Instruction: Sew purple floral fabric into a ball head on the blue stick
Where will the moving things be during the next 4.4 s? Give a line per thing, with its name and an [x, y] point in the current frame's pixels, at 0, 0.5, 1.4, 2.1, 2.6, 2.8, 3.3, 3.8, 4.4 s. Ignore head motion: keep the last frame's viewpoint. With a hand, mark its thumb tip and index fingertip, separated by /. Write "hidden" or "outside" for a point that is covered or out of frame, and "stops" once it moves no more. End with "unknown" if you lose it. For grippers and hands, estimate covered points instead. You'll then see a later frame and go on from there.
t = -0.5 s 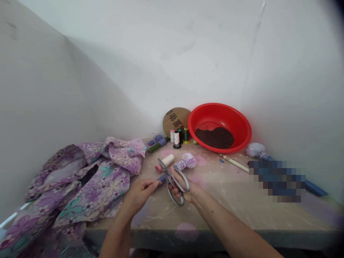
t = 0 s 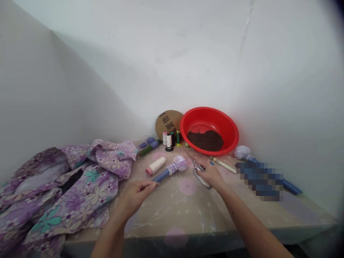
scissors with gray-white handles: [197, 168] [204, 168] [206, 174] stops
needle with white thread: [158, 183] [166, 183] [170, 179] [176, 177] [174, 184] [176, 187] [181, 188] [183, 185] [179, 190]
left hand: [155, 186]/[157, 192] [165, 183]/[166, 189] [164, 178]/[164, 184] [175, 177]/[176, 176] [170, 176]/[163, 184] [160, 172]/[157, 178] [159, 177]/[156, 183] [161, 187]/[157, 193] [177, 192]/[172, 199]
right hand: [196, 170]/[197, 168] [203, 170]/[207, 166] [175, 180]/[176, 185] [178, 178]/[178, 185] [175, 183]/[177, 188] [178, 185]/[177, 190] [183, 186]/[183, 191] [185, 183]/[187, 188] [178, 186]/[179, 192]

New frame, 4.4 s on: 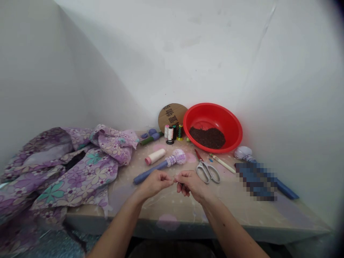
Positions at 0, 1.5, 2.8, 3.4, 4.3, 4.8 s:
needle with white thread: [175, 180] [174, 171] [185, 159] [176, 161] [180, 156] [193, 146]
left hand: [173, 182]/[168, 188] [162, 160]/[159, 166] [154, 160]/[154, 161] [175, 166]/[176, 163] unknown
right hand: [175, 177]/[175, 182] [177, 173]/[177, 175] [186, 159]/[186, 164] [178, 161]/[181, 168] [183, 156]/[180, 158] [194, 149]/[191, 149]

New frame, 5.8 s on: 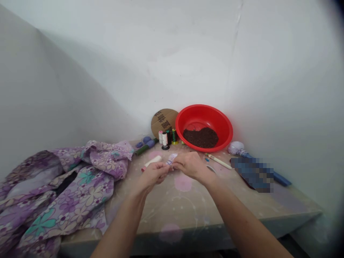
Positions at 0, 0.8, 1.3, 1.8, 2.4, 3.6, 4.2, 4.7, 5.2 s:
blue stick with purple floral ball head: [168, 164] [168, 164] [168, 164] [168, 164] [168, 164] [157, 169] [163, 165] [161, 163] [159, 162]
needle with white thread: [171, 165] [192, 155] [190, 150] [219, 140] [203, 136] [172, 155] stops
left hand: [172, 167]/[169, 172] [149, 165]/[150, 166] [153, 168]/[154, 170] unknown
right hand: [173, 164]/[175, 165] [196, 155]/[196, 158] [199, 144]/[202, 149] [233, 129]/[228, 131] [206, 138]/[202, 137] [175, 155]/[173, 155] stops

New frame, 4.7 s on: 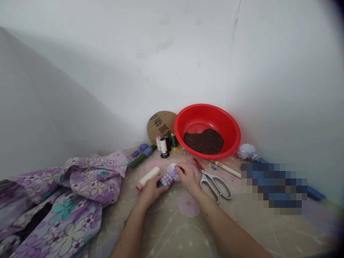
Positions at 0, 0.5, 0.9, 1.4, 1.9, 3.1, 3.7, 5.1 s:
needle with white thread: [176, 167] [176, 168] [178, 180] [169, 182] [171, 177] [169, 195] [168, 179] hidden
left hand: [168, 187]/[166, 181] [166, 184]/[165, 181] [167, 188]/[164, 178] [166, 185]/[164, 180] [168, 188]/[164, 178] [167, 182]/[162, 181] [167, 182]/[162, 180] [143, 150]/[144, 150]
right hand: [177, 168]/[174, 168] [178, 169]/[174, 168] [181, 180]/[177, 181] [172, 186]/[166, 183] [173, 180]/[168, 177] [175, 196]/[171, 199] [171, 181]/[167, 181] unknown

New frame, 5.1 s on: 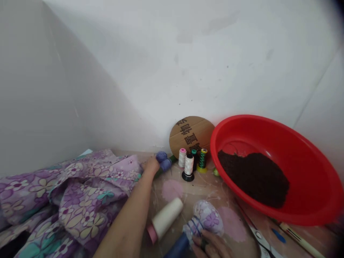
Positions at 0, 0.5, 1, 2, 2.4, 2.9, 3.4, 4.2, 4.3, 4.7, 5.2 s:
small ball of blue yarn: hidden [154, 152] [174, 174] [294, 257] outside outside outside outside outside outside outside
left hand: [161, 162]/[162, 162] [158, 153]/[157, 157] [171, 169]/[173, 163] [152, 158]/[154, 158] [178, 189]/[177, 189] outside [172, 257]/[175, 252] outside outside outside/[242, 256] outside

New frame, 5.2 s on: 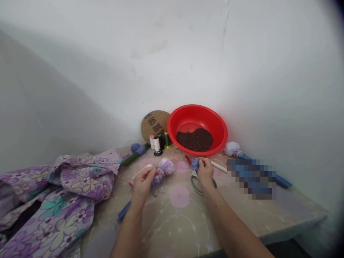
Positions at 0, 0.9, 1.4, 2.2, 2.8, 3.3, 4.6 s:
left hand: [156, 169]/[158, 173] [160, 180]/[157, 188] [160, 183]/[153, 192] [171, 187]/[169, 189] [163, 187]/[161, 193] [161, 186]/[156, 193] [158, 179]/[155, 173]

